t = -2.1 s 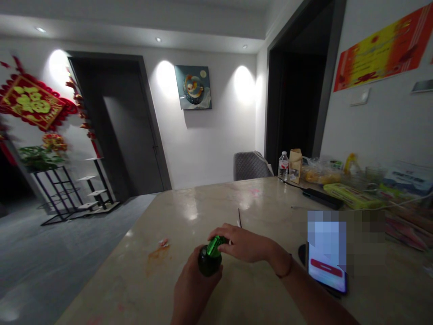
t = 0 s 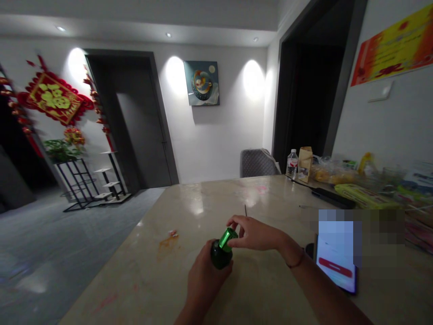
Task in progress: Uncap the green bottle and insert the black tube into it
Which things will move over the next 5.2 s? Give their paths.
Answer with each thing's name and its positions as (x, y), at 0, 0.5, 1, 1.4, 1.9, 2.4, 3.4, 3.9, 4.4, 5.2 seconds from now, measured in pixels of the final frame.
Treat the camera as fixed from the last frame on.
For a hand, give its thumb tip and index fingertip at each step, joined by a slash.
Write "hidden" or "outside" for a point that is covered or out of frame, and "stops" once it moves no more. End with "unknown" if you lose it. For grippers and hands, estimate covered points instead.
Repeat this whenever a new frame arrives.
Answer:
shiny green bottle cap: (228, 239) (227, 242) (226, 241) (226, 242) (227, 242) (228, 242) (228, 241) (227, 240) (228, 239) (239, 220)
right hand: (230, 245)/(227, 229) (232, 245)/(226, 235) (227, 237)/(228, 236) (229, 236)/(227, 212) (228, 237)/(227, 227) (232, 243)/(228, 233) (235, 246)/(224, 234) (234, 245)/(224, 229) (224, 235)/(230, 238) (244, 229)/(242, 216)

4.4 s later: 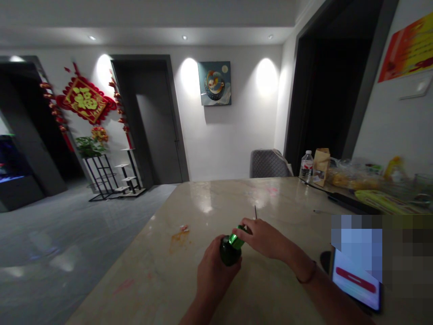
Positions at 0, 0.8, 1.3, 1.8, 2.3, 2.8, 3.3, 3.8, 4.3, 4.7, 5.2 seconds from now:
dark green glass bottle: (229, 252) (229, 250) (229, 249) (228, 249) (225, 245) (221, 243) (220, 242) (229, 229) (229, 230) (232, 231) (232, 232)
shiny green bottle cap: (239, 237) (250, 219) (263, 223) (265, 223) (267, 224) stops
left hand: (235, 260)/(227, 240) (235, 258)/(227, 241) (235, 258)/(226, 241) (236, 258)/(226, 241) (237, 251)/(227, 239) (233, 244)/(220, 232) (232, 244)/(218, 227) (230, 242)/(224, 224) (229, 240)/(226, 225) (229, 242)/(226, 225) (229, 244)/(225, 226)
right hand: (234, 232)/(240, 236) (254, 228)/(252, 215) (265, 231)/(262, 221) unknown

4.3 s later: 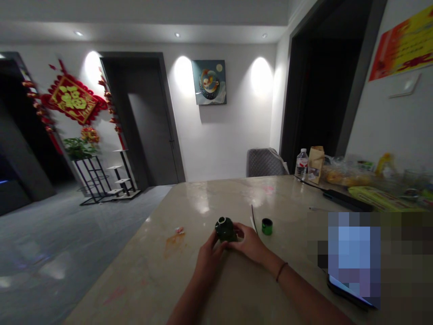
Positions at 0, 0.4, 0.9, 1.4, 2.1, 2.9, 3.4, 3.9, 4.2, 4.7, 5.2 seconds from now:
thin black tube: (254, 224) (254, 224) (254, 224) (254, 224) (254, 224) (254, 224) (254, 224) (242, 221) (235, 218) (246, 197) (240, 198)
short white stick: (254, 227) (254, 227) (253, 225) (247, 227) (229, 207) (230, 218) (228, 219) (228, 219) (228, 219) (228, 219) hidden
right hand: (225, 246)/(226, 226) (228, 247)/(227, 228) (252, 225)/(250, 223) (257, 231)/(256, 231) (232, 199)/(232, 201) (228, 218)/(228, 218) (249, 224)/(248, 223) unknown

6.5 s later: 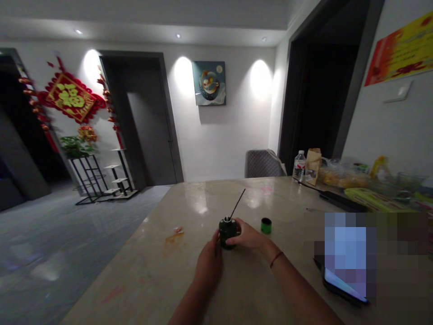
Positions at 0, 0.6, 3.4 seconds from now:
dark green glass bottle: (228, 234) (229, 231) (228, 212)
thin black tube: (236, 207) (236, 205) (227, 189)
right hand: (227, 244)/(226, 223) (225, 245)/(227, 224) (225, 223)/(233, 203)

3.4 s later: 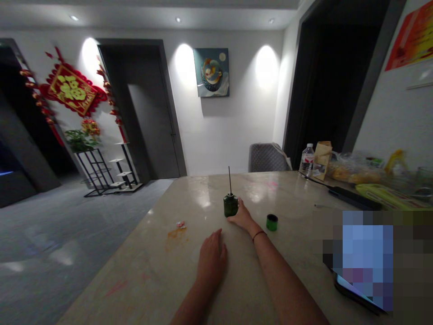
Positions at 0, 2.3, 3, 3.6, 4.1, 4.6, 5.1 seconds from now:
left hand: (222, 245)/(221, 231) (223, 246)/(227, 240) (223, 246)/(227, 241) (223, 246)/(226, 241) (222, 246)/(226, 242) (223, 244)/(213, 220) (212, 249)/(225, 223)
right hand: (228, 218)/(236, 198) (227, 216)/(236, 198) (226, 217)/(237, 197) (228, 216)/(237, 198) (227, 216)/(237, 198) (242, 220)/(250, 197) (261, 244)/(241, 227)

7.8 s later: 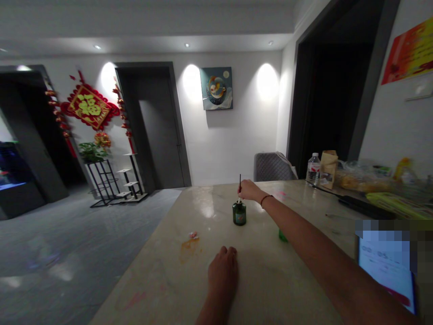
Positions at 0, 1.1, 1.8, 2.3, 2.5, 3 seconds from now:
dark green glass bottle: (239, 214) (239, 214) (239, 214) (241, 215) (242, 216) (241, 245)
shiny green bottle cap: (283, 236) (285, 233) (240, 195) (240, 200) (244, 201) (241, 223)
thin black tube: (240, 187) (245, 225) stops
short white stick: (239, 198) (273, 243) stops
left hand: (233, 255)/(237, 256) (233, 256)/(236, 253) (233, 255)/(236, 254) (234, 256)/(236, 255) (233, 254)/(235, 247) (253, 251)/(237, 230)
right hand: (242, 195)/(239, 195) (288, 240)/(283, 232) (238, 202)/(238, 191) (237, 213)/(241, 190) (239, 214)/(245, 188) (244, 248)/(237, 209)

